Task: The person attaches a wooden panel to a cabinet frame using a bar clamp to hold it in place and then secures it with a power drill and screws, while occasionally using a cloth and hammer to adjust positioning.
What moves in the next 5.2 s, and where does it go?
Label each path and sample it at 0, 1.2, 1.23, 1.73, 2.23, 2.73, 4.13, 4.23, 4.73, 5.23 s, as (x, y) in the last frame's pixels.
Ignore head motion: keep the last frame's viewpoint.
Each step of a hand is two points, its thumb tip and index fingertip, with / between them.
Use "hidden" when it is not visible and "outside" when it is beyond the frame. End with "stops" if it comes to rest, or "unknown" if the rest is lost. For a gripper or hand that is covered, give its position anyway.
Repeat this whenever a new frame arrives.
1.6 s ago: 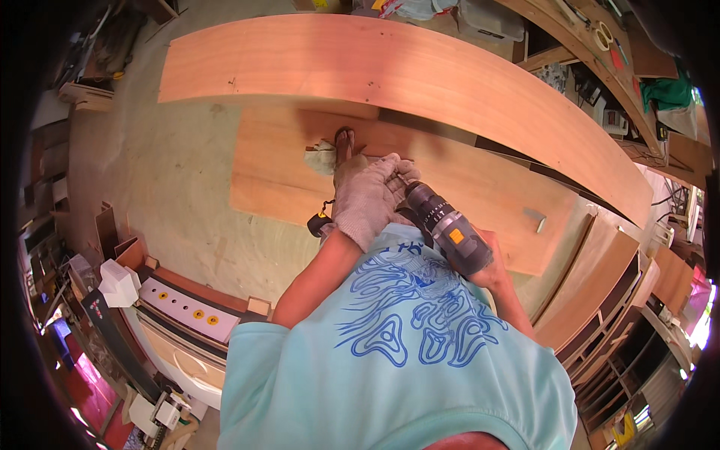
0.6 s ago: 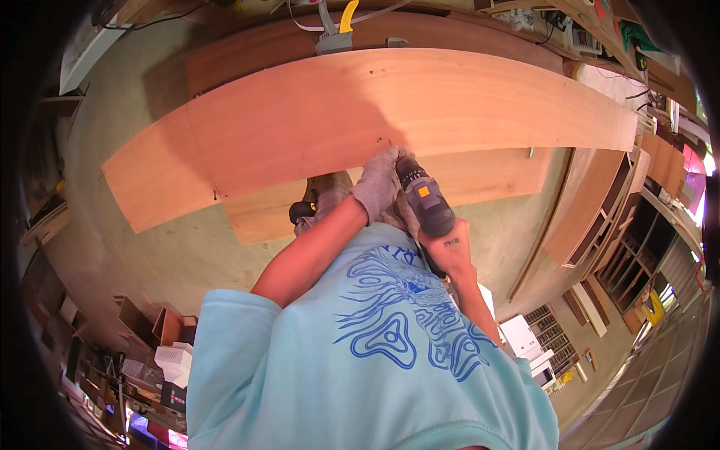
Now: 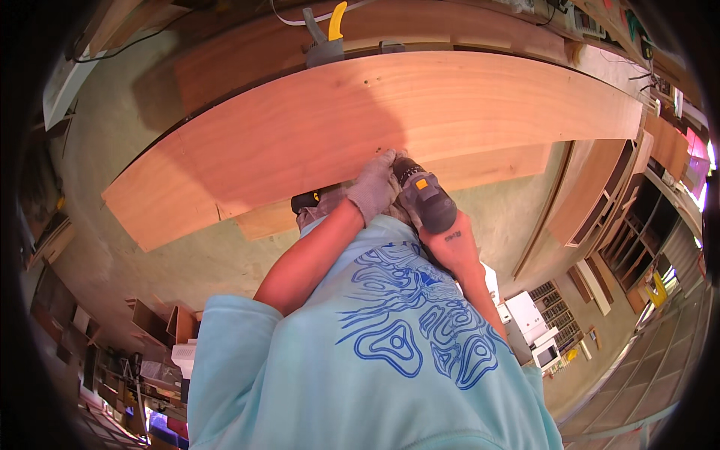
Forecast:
grey and black cordless drill: (424, 192) (423, 198) (421, 199) (409, 170) (405, 165) (407, 163) (410, 184) (408, 189) (404, 199) (400, 180)
left hand: (390, 150)/(401, 155) (389, 154)/(400, 159) (388, 154)/(399, 159) (453, 214)/(461, 200) (451, 209)/(461, 198) (450, 212)/(459, 196) (455, 221)/(470, 203) (448, 233)/(465, 217) (440, 245)/(443, 246) (437, 214)/(444, 203)
right hand: (426, 229)/(430, 214) (424, 231)/(428, 215) (424, 230)/(428, 215) (416, 229)/(420, 214) (410, 236)/(416, 223) (413, 229)/(425, 206) (425, 234)/(420, 215) (424, 236)/(420, 215) (419, 233)/(417, 206) (409, 222)/(413, 191)

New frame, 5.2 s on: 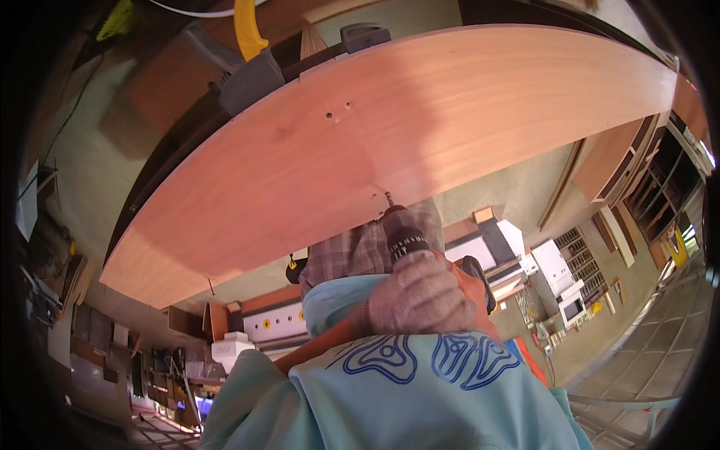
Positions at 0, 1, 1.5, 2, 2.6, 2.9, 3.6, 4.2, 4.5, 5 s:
grey and black cordless drill: (408, 244) (451, 232) (427, 219) (431, 215) (480, 295) (484, 317) (496, 318) (454, 220) (453, 227) (466, 229)
small metal screw: hidden hidden hidden hidden hidden (435, 315) (432, 314) (386, 167) (363, 106) (358, 111)
left hand: (458, 306)/(467, 302) (385, 186)/(396, 177) (386, 150)/(391, 138) (401, 157)/(402, 151) (417, 279)/(422, 254) (418, 321)/(429, 303) (412, 326)/(406, 299) (367, 109)/(388, 111) (362, 110)/(386, 114) (356, 116)/(386, 124)
right hand: (424, 290)/(428, 247) (451, 233)/(446, 225) (429, 221)/(426, 210) (426, 223)/(425, 209) (458, 308)/(463, 299) (458, 330)/(465, 322) (470, 335)/(480, 322) (440, 263)/(448, 241) (439, 273)/(449, 248) (454, 283)/(461, 247)

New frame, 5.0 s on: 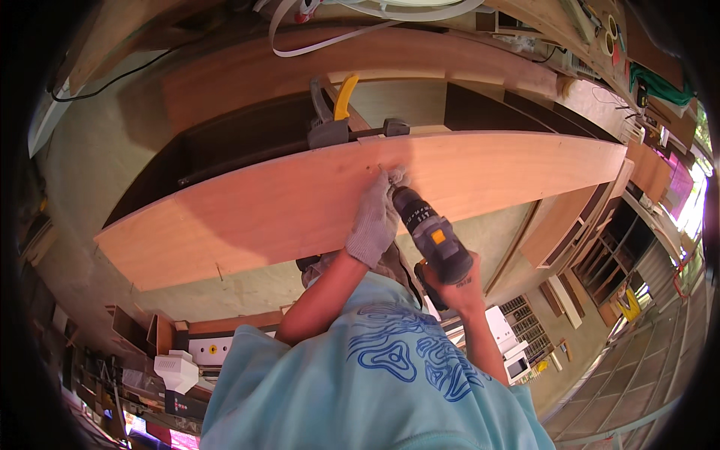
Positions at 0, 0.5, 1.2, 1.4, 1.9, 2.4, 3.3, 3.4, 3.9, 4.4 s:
grey and black cordless drill: (435, 240) (430, 239) (404, 196) (401, 194) (402, 193) (395, 200) (397, 191) (396, 193) (394, 207) (417, 234)
left hand: (381, 171)/(396, 180) (382, 171)/(395, 180) (462, 261)/(463, 244) (463, 261)/(465, 242) (466, 252)/(461, 232) (445, 246)/(448, 222) (446, 247)/(450, 229) (447, 250)/(448, 234) (435, 268)/(449, 246) (448, 244)/(438, 229)
right hand: (427, 269)/(432, 250) (422, 269)/(428, 242) (407, 282)/(413, 240) (406, 281)/(413, 236) (407, 281)/(416, 226) (417, 251)/(414, 221) (402, 272)/(413, 207) (403, 271)/(414, 207) (407, 266)/(414, 210) (400, 248)/(403, 209)

